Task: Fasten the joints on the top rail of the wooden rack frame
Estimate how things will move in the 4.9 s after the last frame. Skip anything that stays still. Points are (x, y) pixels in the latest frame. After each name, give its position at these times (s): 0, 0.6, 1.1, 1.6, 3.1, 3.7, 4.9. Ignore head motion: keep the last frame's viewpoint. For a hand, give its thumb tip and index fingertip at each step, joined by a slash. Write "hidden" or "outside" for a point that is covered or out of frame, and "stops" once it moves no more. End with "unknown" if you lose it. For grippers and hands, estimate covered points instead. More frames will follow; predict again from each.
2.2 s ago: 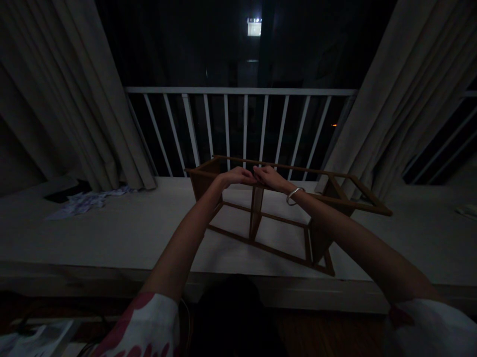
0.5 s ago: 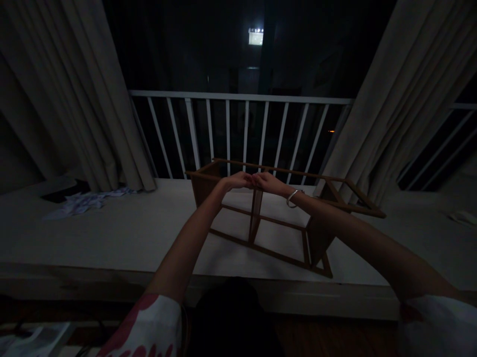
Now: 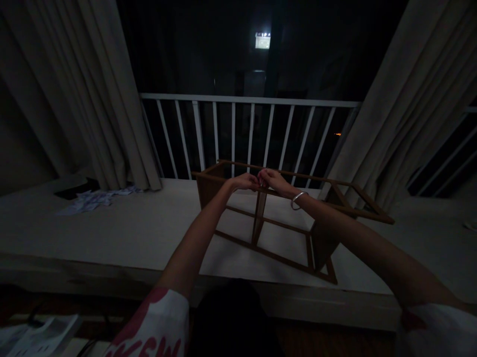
right hand: (264, 170)/(261, 178) (271, 166)/(269, 177) (270, 169)/(271, 180) (268, 176)/(268, 182) (267, 176)/(266, 175) (264, 183)/(263, 184) (265, 185)/(266, 185)

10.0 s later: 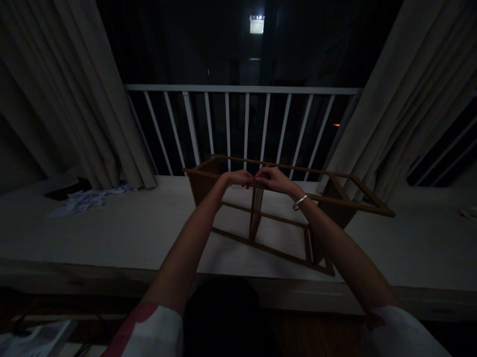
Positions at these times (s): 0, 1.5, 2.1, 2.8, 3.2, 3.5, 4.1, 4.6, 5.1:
right hand: (259, 181)/(256, 181) (257, 182)/(254, 182) (257, 183)/(254, 183) (257, 182)/(260, 180) (257, 182)/(260, 180) (258, 182)/(262, 180) (258, 185)/(263, 184) (260, 175)/(266, 183) (260, 177)/(267, 184)

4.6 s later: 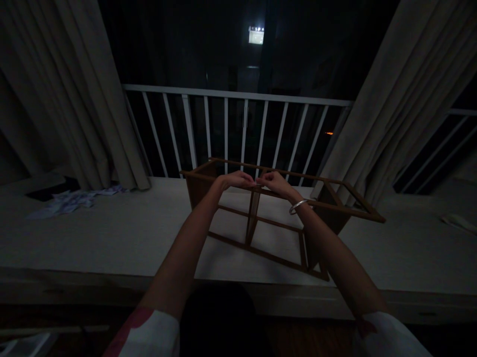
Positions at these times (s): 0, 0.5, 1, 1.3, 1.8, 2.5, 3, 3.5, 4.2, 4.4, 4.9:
left hand: (254, 186)/(254, 187) (255, 187)/(254, 187) (254, 187)/(253, 187) (254, 187)/(253, 188) (254, 187)/(253, 188) (254, 186)/(252, 188) (254, 186)/(252, 188) (253, 186)/(252, 188) (253, 186)/(256, 176) (253, 186)/(256, 178) (253, 186)/(255, 181)
right hand: (258, 180)/(264, 187) (258, 182)/(264, 188) (258, 182)/(264, 189) (257, 183)/(263, 188) (265, 186)/(264, 190) (265, 184)/(264, 186) (256, 178)/(257, 179) (256, 179)/(254, 180) stops

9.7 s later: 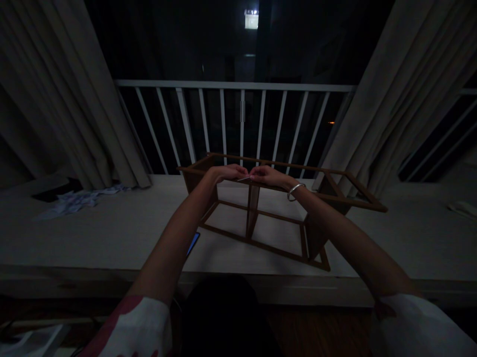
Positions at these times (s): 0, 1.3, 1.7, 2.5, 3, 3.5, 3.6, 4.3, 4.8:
small metal hex key: (244, 179) (245, 179) (243, 179) hidden hidden (245, 178) (244, 177) (255, 176) (260, 180)

